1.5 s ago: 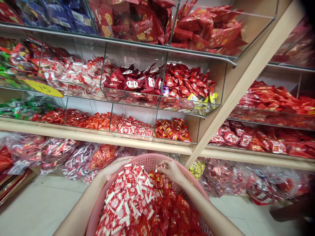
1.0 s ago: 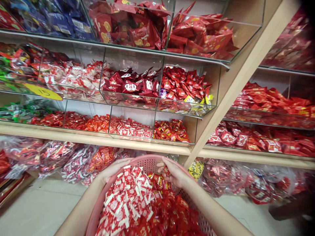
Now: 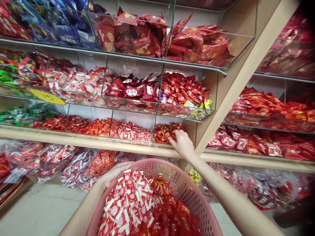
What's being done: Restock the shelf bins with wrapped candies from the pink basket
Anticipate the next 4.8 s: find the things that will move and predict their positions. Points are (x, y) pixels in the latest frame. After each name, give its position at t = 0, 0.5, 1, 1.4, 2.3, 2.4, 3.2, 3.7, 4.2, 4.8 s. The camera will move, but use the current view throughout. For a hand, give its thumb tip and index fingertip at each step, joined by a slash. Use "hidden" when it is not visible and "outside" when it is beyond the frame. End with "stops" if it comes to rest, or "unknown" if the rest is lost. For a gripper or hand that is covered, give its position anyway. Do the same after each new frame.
handful of red-and-gold candies: hidden hidden hidden (176, 131) (175, 131) (174, 132) (178, 136) (166, 175) (164, 175) (157, 176)
right hand: (169, 138)/(172, 135) (161, 138)/(173, 133) (163, 136)/(171, 135) (172, 128)/(173, 129) (169, 130)/(173, 127) (168, 132)/(172, 128) (176, 130)/(176, 133) (166, 163)/(166, 169) (160, 168)/(163, 168) (155, 175)/(153, 176)

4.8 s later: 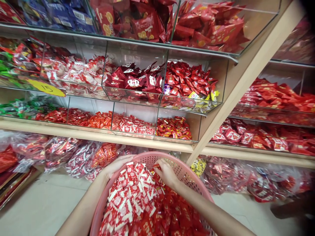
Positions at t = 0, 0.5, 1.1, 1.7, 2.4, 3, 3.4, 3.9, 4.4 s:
pink plastic basket: (155, 199) (153, 198) (154, 197) (154, 197) (154, 197) (155, 195) (156, 193) stops
handful of red-and-gold candies: (158, 168) (161, 162) (161, 163) (165, 170) hidden hidden hidden hidden hidden
right hand: (157, 167)/(155, 168) (157, 162)/(157, 163) (159, 163)/(159, 165) (160, 162)/(159, 169) (163, 161)/(159, 164) (166, 150)/(163, 144) (163, 133)/(169, 125) (162, 133)/(169, 125) (163, 132)/(166, 126)

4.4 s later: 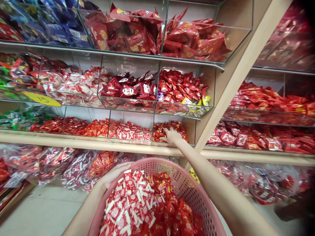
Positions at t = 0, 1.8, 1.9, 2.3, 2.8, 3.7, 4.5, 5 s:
handful of red-and-gold candies: (168, 132) (168, 184) (170, 183) (176, 179) (173, 179) (168, 179) (168, 168) (168, 177)
right hand: (160, 137)/(163, 131) (159, 173)/(159, 178) unknown

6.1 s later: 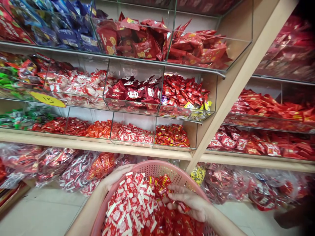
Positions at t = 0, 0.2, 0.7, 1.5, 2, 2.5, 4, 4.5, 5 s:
handful of red-and-gold candies: hidden hidden hidden hidden hidden hidden hidden (170, 129) (176, 129)

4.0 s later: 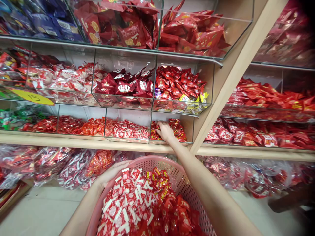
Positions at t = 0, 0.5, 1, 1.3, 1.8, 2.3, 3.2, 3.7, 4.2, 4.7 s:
handful of red-and-gold candies: hidden (166, 125) (172, 124) (169, 139) (165, 161) (165, 159) (167, 175) hidden hidden hidden
right hand: (157, 130)/(156, 126) (160, 123)/(163, 118) (177, 115)/(176, 119) (171, 128)/(166, 133) (159, 159)/(161, 159) (160, 156)/(162, 157) (161, 164)/(163, 170) (162, 172)/(164, 176) (165, 169)/(163, 171) (171, 178)/(166, 175)

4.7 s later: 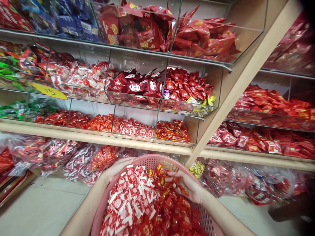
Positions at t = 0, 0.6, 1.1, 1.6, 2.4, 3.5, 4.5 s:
handful of red-and-gold candies: hidden hidden hidden hidden hidden (171, 132) (178, 128)
right hand: (174, 176)/(169, 173) (172, 181)/(168, 175) (170, 172)/(168, 172) (175, 199)/(166, 197) (162, 187)/(164, 190) (162, 133)/(167, 129) (180, 120)/(176, 123)

